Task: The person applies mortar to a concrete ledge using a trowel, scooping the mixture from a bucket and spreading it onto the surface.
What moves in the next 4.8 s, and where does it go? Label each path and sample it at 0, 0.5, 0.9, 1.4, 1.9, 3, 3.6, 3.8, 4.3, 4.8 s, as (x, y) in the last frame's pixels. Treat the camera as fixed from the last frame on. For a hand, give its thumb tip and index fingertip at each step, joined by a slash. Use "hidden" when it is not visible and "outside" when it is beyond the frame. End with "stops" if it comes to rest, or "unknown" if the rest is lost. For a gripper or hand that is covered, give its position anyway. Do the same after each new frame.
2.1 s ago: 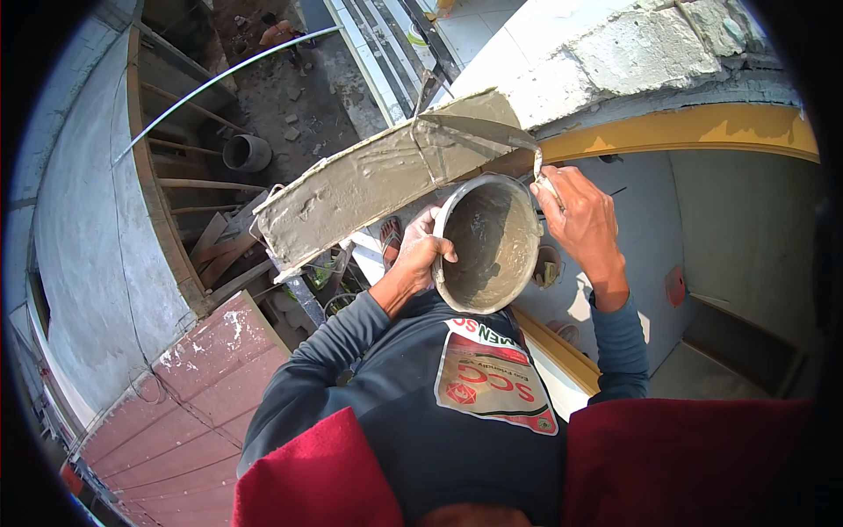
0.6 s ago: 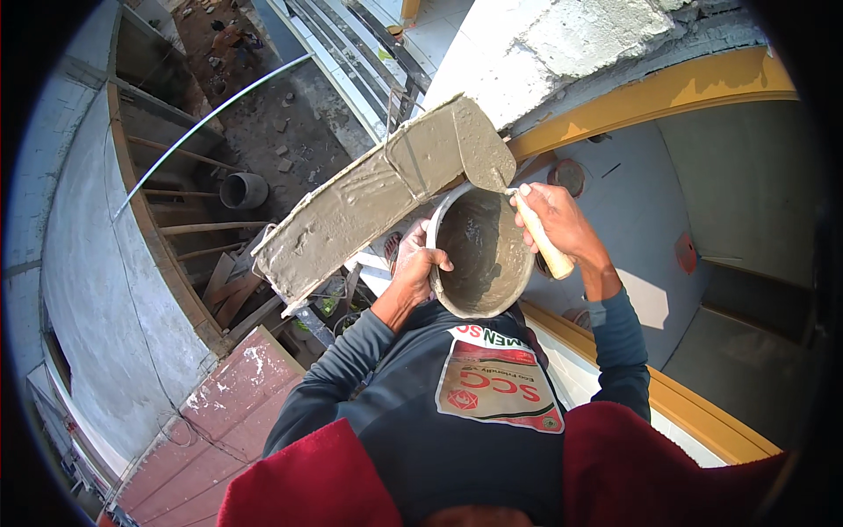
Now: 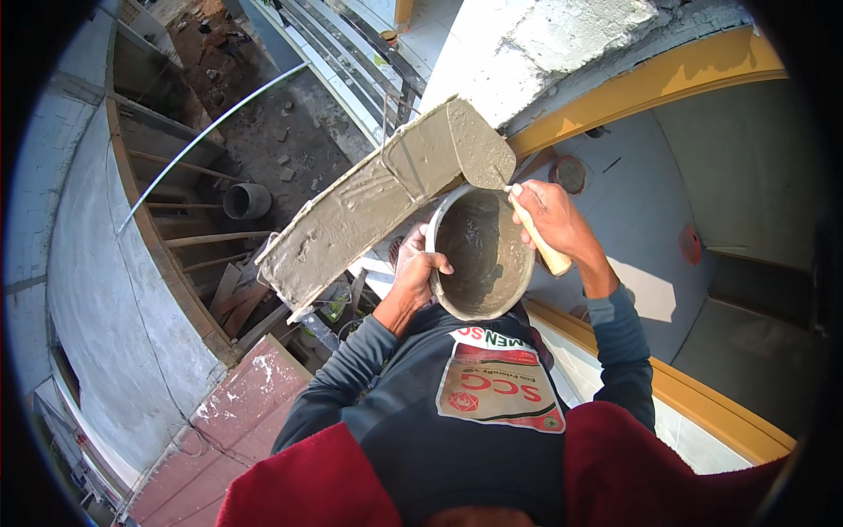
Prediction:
grey mortar bucket: (481, 252) (479, 254) (478, 251) (480, 280) (448, 308) (332, 371) stops
wooden-handled trowel: (497, 169) (476, 187) (518, 160) (402, 207) (385, 227) (422, 230) (435, 269) (458, 263) (500, 217) (493, 217)
left hand: (449, 268)/(443, 232) (447, 269)/(443, 232) (447, 271)/(440, 236) (453, 280)/(439, 250) (432, 344)/(401, 327) (336, 424)/(299, 410) (332, 425)/(296, 407) (327, 423)/(296, 404) stops
right hand: (514, 186)/(514, 207) (508, 200)/(501, 222) (534, 234)/(535, 226) (448, 246)/(452, 232) (417, 232)/(418, 216) (452, 273)/(458, 260) (468, 291)/(464, 296) (492, 282)/(485, 289) (521, 244)/(510, 250) (509, 236)/(508, 244)

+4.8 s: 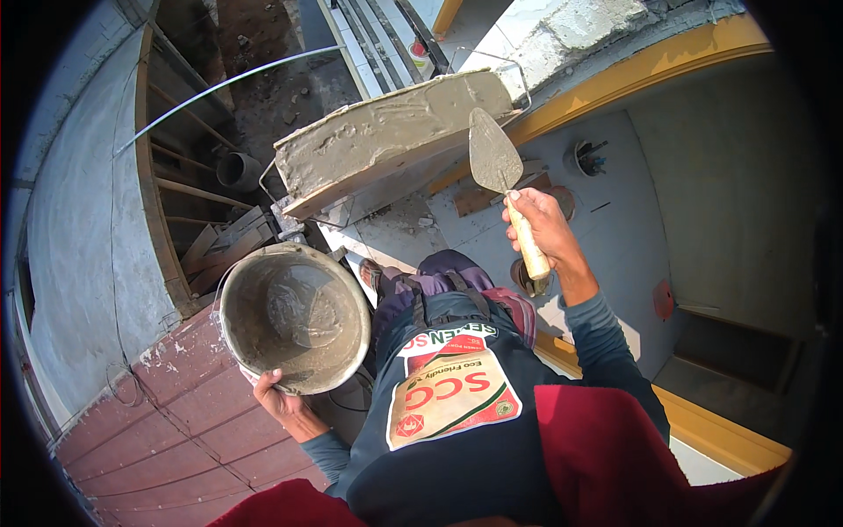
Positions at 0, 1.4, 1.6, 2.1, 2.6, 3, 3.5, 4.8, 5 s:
wooden-handled trowel: (501, 171) (423, 159) (467, 132) (475, 179) (415, 133) (416, 122) (414, 135) (362, 133) (369, 134)
left hand: (274, 374)/(252, 345) (282, 373)/(250, 343) (281, 370)/(252, 341) (282, 370)/(252, 341) (281, 367)/(254, 338) (282, 367)/(250, 338) (280, 364)/(249, 337) stops
right hand: (514, 189)/(509, 202) (462, 167)/(449, 185) (494, 149)/(485, 163) (493, 196)/(488, 210) (428, 191)/(442, 177) (441, 178)/(448, 160) (457, 166)/(458, 147) (404, 146)/(399, 126) (417, 153)/(413, 133)

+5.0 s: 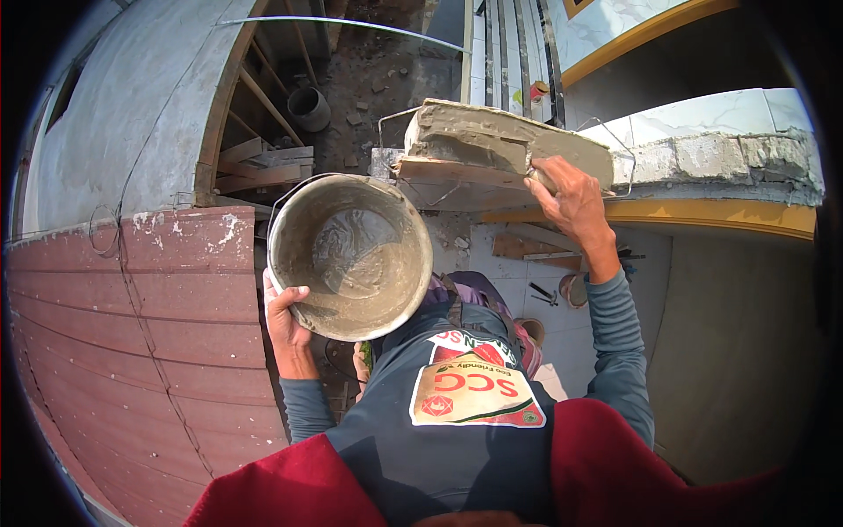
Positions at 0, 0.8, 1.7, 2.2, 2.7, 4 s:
wooden-handled trowel: (503, 142) (587, 146) (583, 211) (512, 149) (570, 183) (511, 155)
right hand: (533, 181)/(537, 164) (593, 193)/(595, 191) (595, 234)/(582, 240) (531, 204)/(531, 201) (589, 213)/(571, 215) (545, 204)/(545, 196)

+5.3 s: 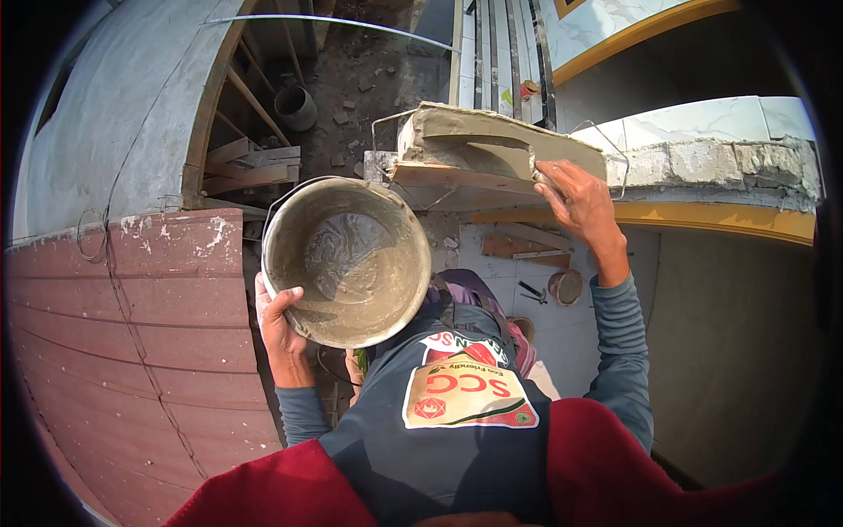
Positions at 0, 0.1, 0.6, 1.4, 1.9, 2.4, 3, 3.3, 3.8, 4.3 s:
wooden-handled trowel: (503, 144) (503, 141) (500, 133) (506, 138) (500, 143) (512, 158) (516, 154) (495, 141) (466, 111) (414, 118)
left hand: (299, 292)/(281, 262) (300, 293)/(281, 262) (300, 291)/(282, 266) (301, 292)/(281, 265) (302, 292)/(282, 268) (302, 303)/(280, 273) (302, 306)/(276, 281) (304, 309)/(279, 282) (305, 304)/(284, 283) (305, 300)/(285, 285)
right hand: (543, 186)/(542, 165) (541, 186)/(540, 165) (536, 169)/(536, 149) (539, 174)/(543, 154) (540, 180)/(541, 158) (552, 195)/(547, 169) (571, 185)/(552, 150) (562, 172)/(539, 137) (536, 105)/(502, 84) (470, 75)/(444, 72)

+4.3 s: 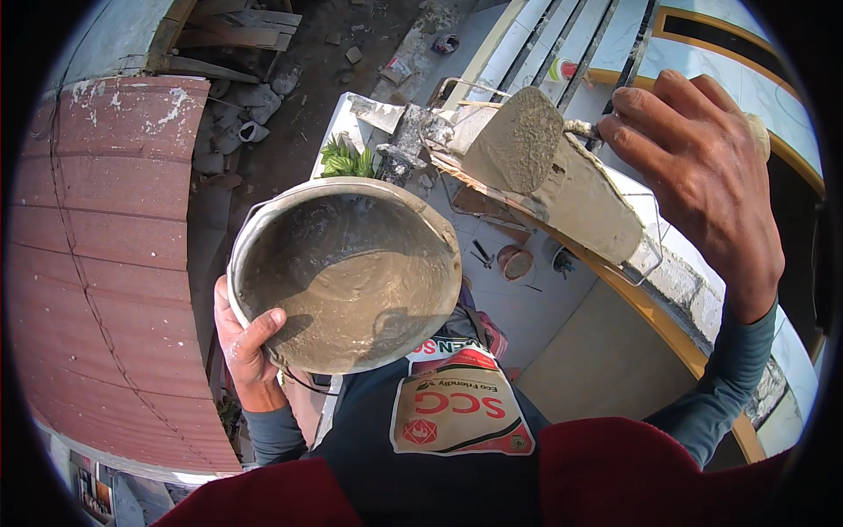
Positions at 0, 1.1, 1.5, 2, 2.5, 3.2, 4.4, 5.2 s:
grey mortar bucket: (345, 275) (348, 275) (347, 277) (347, 277) (347, 277) (347, 275) (339, 262) (337, 258)
wooden-handled trowel: (533, 138) (550, 125) (560, 121) (529, 121) (536, 112) (597, 139) (601, 144) (611, 215)
left hand: (282, 314)/(254, 277) (281, 311)/(251, 270) (283, 315)/(252, 271) (283, 315)/(253, 272) (283, 314)/(254, 273) (282, 308)/(253, 260) (274, 292)/(251, 253) (270, 285)/(248, 247)
right hand: (641, 152)/(622, 127) (650, 132)/(635, 113) (653, 131)/(645, 118) (620, 125)/(618, 114) (630, 124)/(624, 109) (695, 178)/(689, 168) (650, 207)/(649, 196) (617, 277)/(630, 256)

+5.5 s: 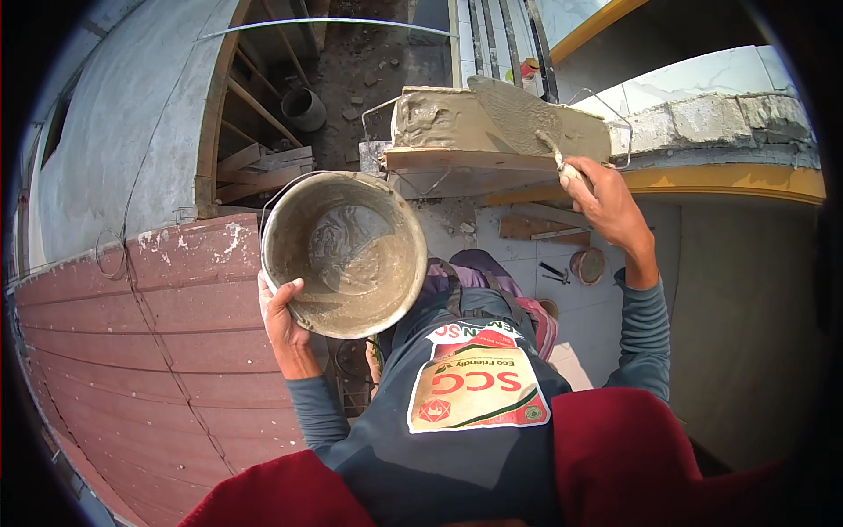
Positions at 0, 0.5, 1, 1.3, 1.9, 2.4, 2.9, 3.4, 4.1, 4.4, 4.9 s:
wooden-handled trowel: (531, 129) (540, 210) (497, 166) (488, 151) (515, 196) (548, 147) (512, 154) (522, 220) (530, 188) (580, 212) (506, 200)
right hand: (565, 181)/(567, 177) (553, 246)/(546, 255) (504, 231)/(512, 218) (505, 219)/(514, 201) (552, 232)/(548, 230) (540, 201)/(552, 190) (506, 193)/(523, 187) (517, 248)/(527, 246) (539, 223)/(521, 230) (588, 236)/(571, 249) (523, 228)/(509, 245)

